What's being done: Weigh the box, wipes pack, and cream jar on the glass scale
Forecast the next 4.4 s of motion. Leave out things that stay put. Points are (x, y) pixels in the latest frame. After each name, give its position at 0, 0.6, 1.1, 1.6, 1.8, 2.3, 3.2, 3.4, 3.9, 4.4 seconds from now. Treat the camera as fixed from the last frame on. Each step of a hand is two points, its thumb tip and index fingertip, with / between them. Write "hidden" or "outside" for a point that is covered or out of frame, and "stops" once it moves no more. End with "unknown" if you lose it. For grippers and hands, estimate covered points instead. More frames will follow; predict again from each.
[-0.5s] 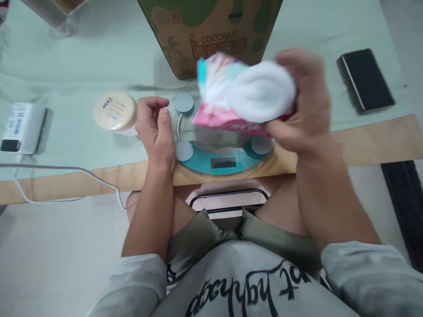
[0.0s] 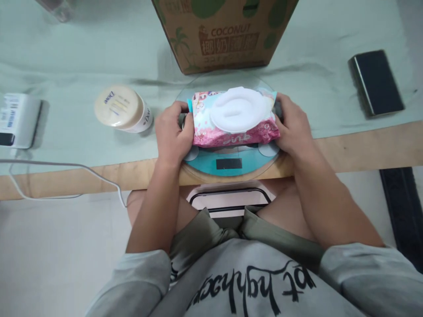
pink wipes pack with white lid: (234, 118) (231, 117) (352, 76) (346, 93) (346, 93) (346, 93) (346, 93) (346, 93) (346, 93) (341, 82)
Dove cream jar: (123, 109) (123, 109) (123, 109) (123, 107) (124, 101) (237, 112) (232, 112) (145, 88) (124, 105) (124, 105)
left hand: (189, 116)/(192, 114) (189, 115)/(192, 116) (172, 103)/(172, 106) (142, 115)/(98, 86) (152, 108)/(93, 76) (248, 128)/(217, 80) (240, 140)/(215, 83) (180, 117)/(106, 66) (162, 111)/(148, 87) (206, 115)/(204, 113)
right hand: (269, 113)/(266, 97) (241, 134)/(240, 87) (341, 81)/(390, 46) (252, 130)/(253, 108) (255, 126)/(254, 107) (257, 124)/(255, 108) (262, 121)/(256, 115) (261, 121)/(256, 115) (316, 93)/(351, 63) (325, 93)/(386, 43)

